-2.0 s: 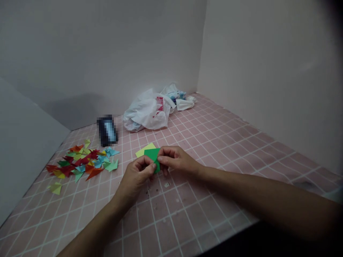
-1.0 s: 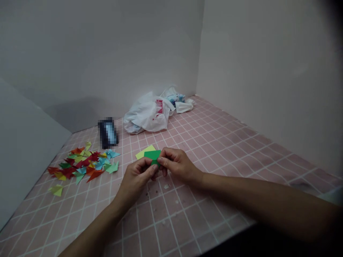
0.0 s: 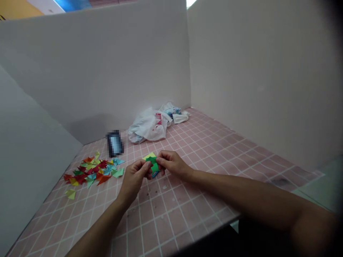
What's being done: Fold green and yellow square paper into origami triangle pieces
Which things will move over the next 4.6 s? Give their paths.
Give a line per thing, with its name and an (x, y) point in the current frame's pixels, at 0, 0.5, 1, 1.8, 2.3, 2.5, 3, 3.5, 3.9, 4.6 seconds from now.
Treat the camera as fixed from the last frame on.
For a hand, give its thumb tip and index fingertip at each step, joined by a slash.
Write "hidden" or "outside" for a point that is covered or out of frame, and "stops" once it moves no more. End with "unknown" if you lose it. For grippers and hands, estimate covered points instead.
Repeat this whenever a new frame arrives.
left hand: (153, 162)/(151, 170) (151, 162)/(147, 161) (151, 164)/(148, 161) (150, 165)/(148, 164) (153, 164)/(148, 159) (154, 165)/(150, 157) (152, 163)/(149, 166) (154, 165)/(152, 168) stops
right hand: (154, 159)/(159, 164) (155, 158)/(158, 161) (155, 163)/(155, 159) (155, 164)/(156, 160) (156, 160)/(156, 155) (155, 161)/(155, 161) (153, 166)/(156, 165) (155, 162)/(157, 164) (154, 163)/(157, 165) (154, 163)/(157, 168)

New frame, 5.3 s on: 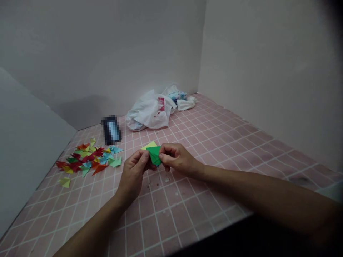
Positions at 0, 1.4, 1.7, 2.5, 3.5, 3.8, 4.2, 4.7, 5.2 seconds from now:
left hand: (150, 152)/(153, 159) (155, 155)/(155, 160) (156, 156)/(155, 161) (152, 156)/(151, 161) (154, 155)/(154, 157) (154, 156)/(152, 156) (152, 156)/(151, 153) (154, 157)/(149, 156) (156, 158)/(153, 158)
right hand: (159, 157)/(163, 161) (157, 157)/(161, 161) (157, 158)/(161, 161) (154, 162)/(157, 163) (155, 158)/(160, 158) (156, 157)/(157, 156) (156, 155)/(157, 157) (157, 158)/(159, 159) (157, 160)/(159, 161)

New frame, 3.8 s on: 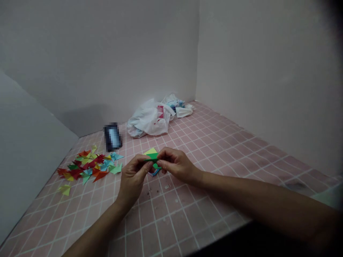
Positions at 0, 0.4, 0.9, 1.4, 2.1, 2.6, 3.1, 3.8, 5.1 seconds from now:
left hand: (154, 162)/(153, 163) (153, 163)/(151, 160) (154, 164)/(150, 163) (156, 165)/(153, 164) (157, 165)/(155, 162) (156, 164)/(154, 164) (155, 162)/(156, 163) (156, 166)/(157, 164) (147, 159)/(150, 164)

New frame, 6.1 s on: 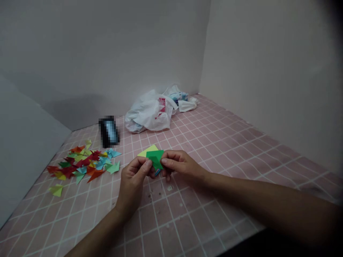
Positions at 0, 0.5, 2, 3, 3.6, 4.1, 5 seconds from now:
left hand: (151, 161)/(152, 169) (157, 165)/(155, 169) (159, 165)/(156, 168) (157, 163)/(151, 162) (157, 165)/(156, 164) (156, 163)/(155, 164) (161, 167)/(157, 163)
right hand: (160, 160)/(163, 169) (160, 157)/(165, 161) (159, 166)/(165, 168) (159, 162)/(160, 164) (161, 166)/(164, 168) (160, 163)/(161, 169) (160, 163)/(165, 163)

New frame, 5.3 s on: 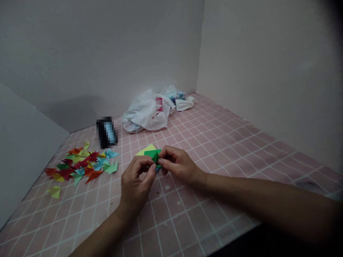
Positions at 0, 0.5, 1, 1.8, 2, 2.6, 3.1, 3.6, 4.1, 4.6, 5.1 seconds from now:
folded green origami paper: (155, 159) (155, 159) (152, 160) (151, 162) (152, 162) (154, 166) (156, 167) (155, 163) (161, 165) (160, 165) (157, 164)
left hand: (154, 165)/(155, 166) (156, 164)/(152, 159) (155, 163)/(153, 161) (153, 165)/(152, 163) (154, 165)/(154, 165) (149, 161)/(151, 168) (154, 162)/(153, 169) (157, 163)/(156, 169) (163, 168)/(160, 178) (161, 167)/(160, 179) (156, 163)/(160, 173)

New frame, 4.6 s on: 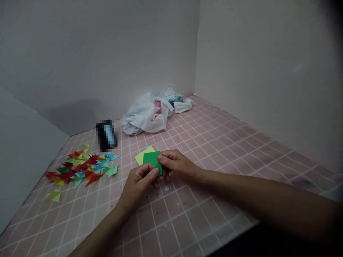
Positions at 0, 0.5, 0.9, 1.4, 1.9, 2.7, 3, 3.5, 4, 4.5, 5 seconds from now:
folded green origami paper: (159, 167) (156, 166) (156, 164) (152, 161) (153, 163) (152, 165) (151, 161) (153, 164) (150, 161) (153, 161) (154, 162)
left hand: (160, 168)/(159, 180) (155, 165)/(159, 175) (155, 165)/(155, 173) (155, 166)/(151, 168) (154, 168)/(150, 166) (153, 166)/(150, 164) (154, 166)/(149, 164) (156, 168)/(151, 165) (153, 166)/(149, 164) (155, 166)/(151, 166) (155, 165)/(151, 162)
right hand: (153, 160)/(160, 170) (152, 164)/(160, 165) (154, 160)/(160, 166) (154, 165)/(158, 164) (155, 171)/(158, 165) (154, 169)/(155, 164) (154, 168)/(156, 167) (155, 168)/(156, 166) (155, 167)/(153, 166) (158, 162)/(159, 167) (157, 162)/(159, 164)

